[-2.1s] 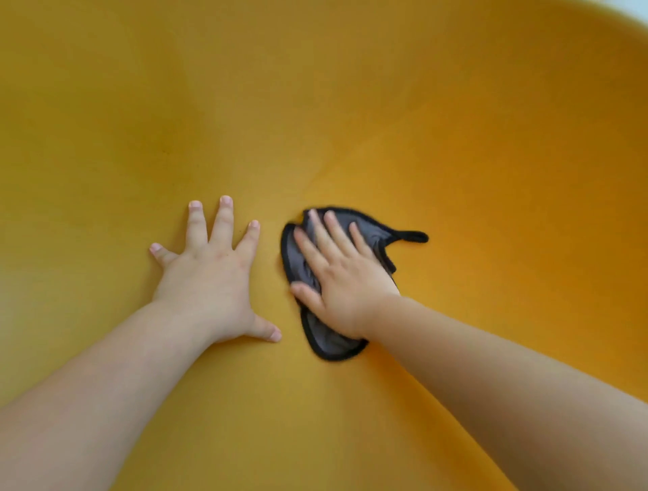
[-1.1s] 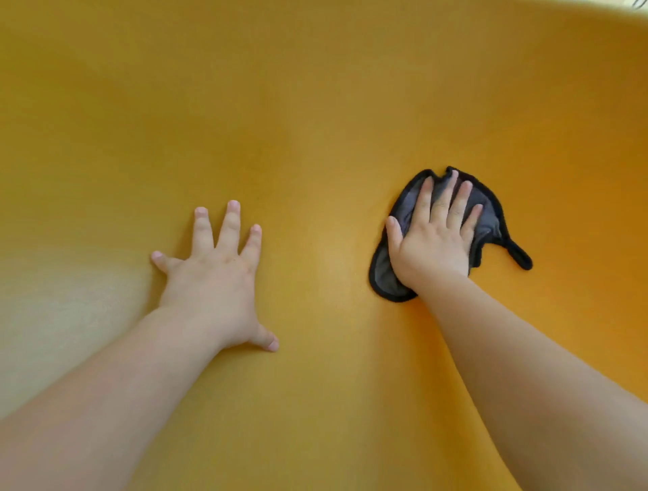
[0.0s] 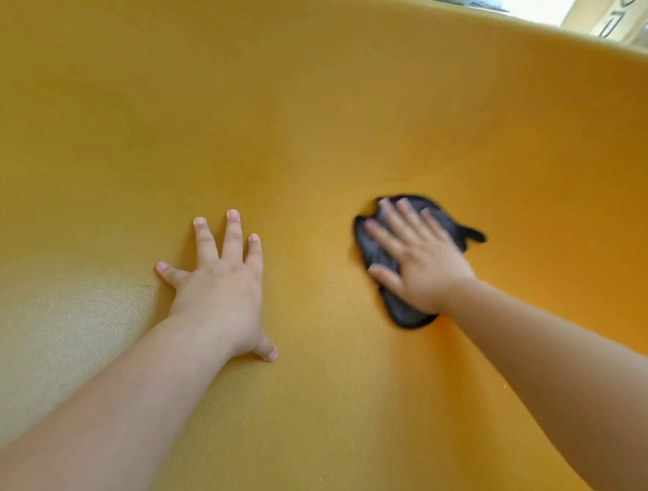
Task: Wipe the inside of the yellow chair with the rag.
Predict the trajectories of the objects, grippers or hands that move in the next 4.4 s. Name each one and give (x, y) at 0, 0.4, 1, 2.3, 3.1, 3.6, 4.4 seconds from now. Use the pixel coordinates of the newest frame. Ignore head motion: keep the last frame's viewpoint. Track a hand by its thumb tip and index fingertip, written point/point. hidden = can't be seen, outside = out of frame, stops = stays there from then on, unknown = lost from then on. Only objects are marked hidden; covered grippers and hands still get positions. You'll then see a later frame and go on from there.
gray and yellow rag with black trim: (405, 251) (355, 287) (520, 130) (436, 153) (450, 121) (410, 199) (366, 203)
left hand: (283, 356)/(255, 230) (309, 330)/(264, 221) (362, 300)/(362, 189) (363, 303)/(364, 194) (362, 303)/(363, 195) (365, 302)/(363, 195) (254, 297)/(206, 176)
right hand: (372, 266)/(372, 222) (323, 299)/(325, 247) (452, 138)/(506, 82) (393, 177)/(407, 129) (426, 172)/(411, 128) (373, 227)/(382, 182) (346, 244)/(330, 202)

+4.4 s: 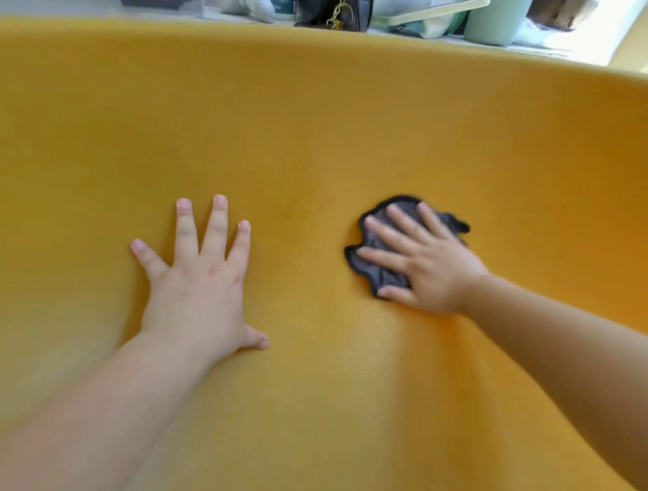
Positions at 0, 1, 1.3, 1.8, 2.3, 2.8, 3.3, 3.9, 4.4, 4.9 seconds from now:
gray and yellow rag with black trim: (400, 243) (316, 285) (428, 239) (351, 275) (278, 274) (273, 268) (266, 244) (263, 213) (205, 277) (47, 449)
left hand: (281, 338)/(243, 215) (279, 337)/(243, 215) (280, 338)/(244, 214) (208, 356)/(177, 218) (207, 356)/(176, 218) (205, 354)/(176, 217) (206, 354)/(176, 216) (114, 257)/(83, 124) outside outside
right hand: (378, 284)/(362, 241) (273, 323)/(283, 267) (377, 267)/(397, 219) (317, 321)/(318, 262) (260, 329)/(237, 285) (243, 326)/(230, 272) (233, 284)/(222, 236) (197, 244)/(219, 177) (126, 297)/(183, 234) outside

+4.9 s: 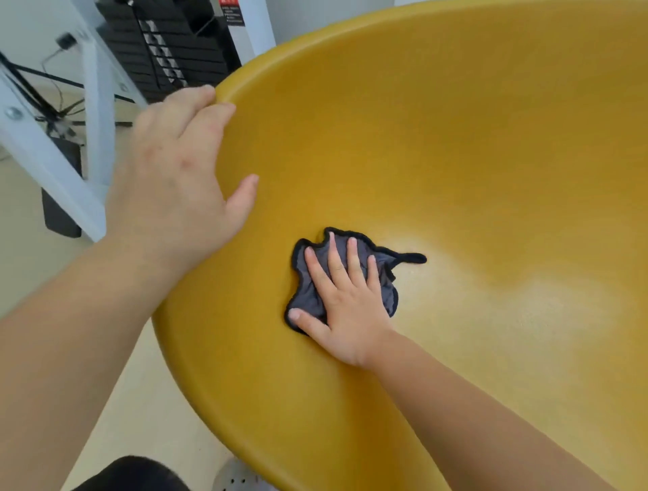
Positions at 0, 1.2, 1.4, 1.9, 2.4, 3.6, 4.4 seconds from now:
gray and yellow rag with black trim: (339, 278) (188, 252) (185, 222) (194, 214) (208, 165) (235, 120) (332, 58)
left hand: (252, 173)/(220, 103) (73, 257)/(113, 217) (125, 262)/(138, 235) (135, 250)/(166, 265) (192, 278)/(163, 276) (201, 165)/(176, 143) (256, 53)/(260, 42)
right hand: (292, 309)/(308, 248) (156, 283)/(162, 244) (149, 246)/(157, 212) (155, 226)/(161, 190) (152, 171)/(176, 165) (203, 98)/(225, 111) (304, 31)/(312, 55)

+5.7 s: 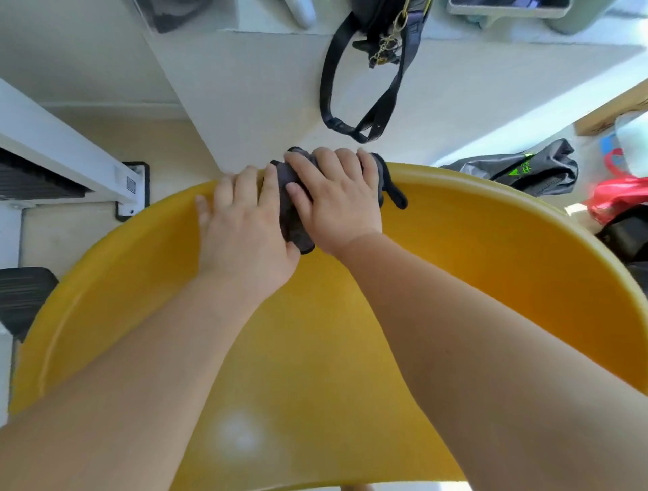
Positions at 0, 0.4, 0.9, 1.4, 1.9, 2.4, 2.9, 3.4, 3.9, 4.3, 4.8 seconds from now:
gray and yellow rag with black trim: (316, 197) (484, 208) (509, 222) (529, 226) (601, 285) (624, 360) (620, 326) outside (539, 445) (591, 429) (525, 447)
left hand: (293, 241)/(266, 165) (339, 224)/(304, 152) (386, 228)/(364, 153) (466, 245)/(472, 167) (519, 260)/(542, 189) (566, 301)/(609, 233) (611, 322)/outside (618, 362)/outside (570, 417)/(645, 404) (564, 406)/(641, 404) (570, 423)/(646, 423)
right hand: (298, 182)/(301, 160) (449, 174)/(456, 179) (503, 207)/(510, 180) (510, 216)/(521, 183) (549, 241)/(579, 217) (614, 375)/outside (619, 332)/(637, 310) outside/(638, 359) (558, 463)/(571, 445) (577, 427)/(620, 418) (519, 447)/(559, 440)

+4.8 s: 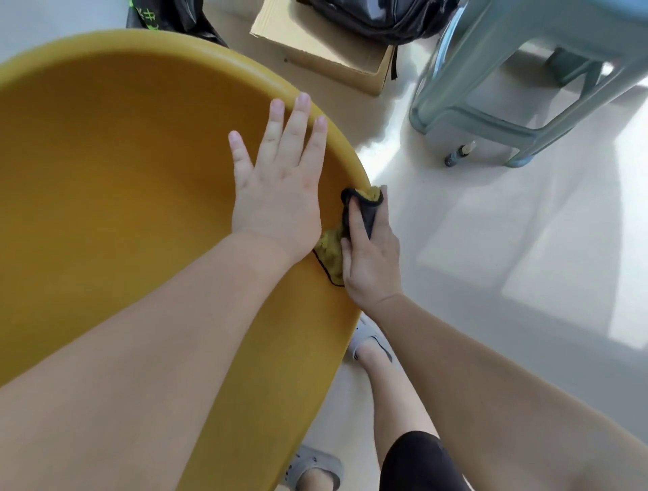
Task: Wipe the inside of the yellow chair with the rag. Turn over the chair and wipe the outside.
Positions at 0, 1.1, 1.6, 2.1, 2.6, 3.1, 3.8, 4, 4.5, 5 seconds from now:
gray and yellow rag with black trim: (346, 233) (338, 184) (416, 236) (414, 100) (496, 182) (385, 235) (516, 313) (442, 285) (441, 265) (484, 361)
yellow plastic chair: (167, 243) (167, 243) (145, 327) (176, 339) (260, 434) (272, 461) (285, 483) (267, 476) (276, 464) (207, 399)
left hand: (302, 190)/(318, 110) (284, 107)/(235, 106) (307, 108)/(280, 126) (398, 145)/(366, 156) (535, 385)/(518, 389) (501, 413)/(423, 415) outside outside (454, 442)/(455, 476) outside
right hand: (348, 237)/(355, 193) (317, 128)/(304, 87) (401, 203)/(377, 169) (392, 118)/(418, 109) (408, 242)/(360, 270) (376, 331)/(296, 313) (429, 406)/(379, 396) (376, 369)/(299, 347) (392, 352)/(327, 297) (386, 389)/(349, 344)

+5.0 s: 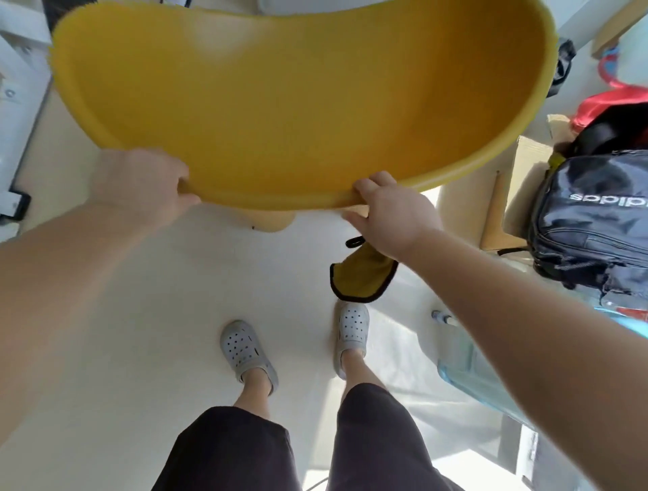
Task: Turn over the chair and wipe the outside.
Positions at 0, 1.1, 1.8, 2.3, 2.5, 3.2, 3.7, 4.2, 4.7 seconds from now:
gray and yellow rag with black trim: (362, 273) (357, 223) (325, 213) (326, 231) (333, 211) (364, 178) (313, 172) (335, 178) (372, 186)
yellow plastic chair: (304, 111) (291, 85) (286, 96) (303, 106) stops
left hand: (200, 196)/(180, 180) (225, 138)/(214, 117) (243, 151)/(211, 111) (282, 193)/(262, 157) (296, 201)/(285, 167) (289, 188)/(270, 155) (264, 182)/(268, 155) (254, 179)/(266, 156) (300, 182)/(321, 155)
right hand: (345, 210)/(360, 191) (340, 161)/(365, 167) (334, 169)/(364, 148) (344, 188)/(352, 192) (370, 172)/(373, 180) (350, 181)/(379, 168) (289, 179)/(325, 158) (303, 180)/(353, 168) (339, 177)/(391, 162)

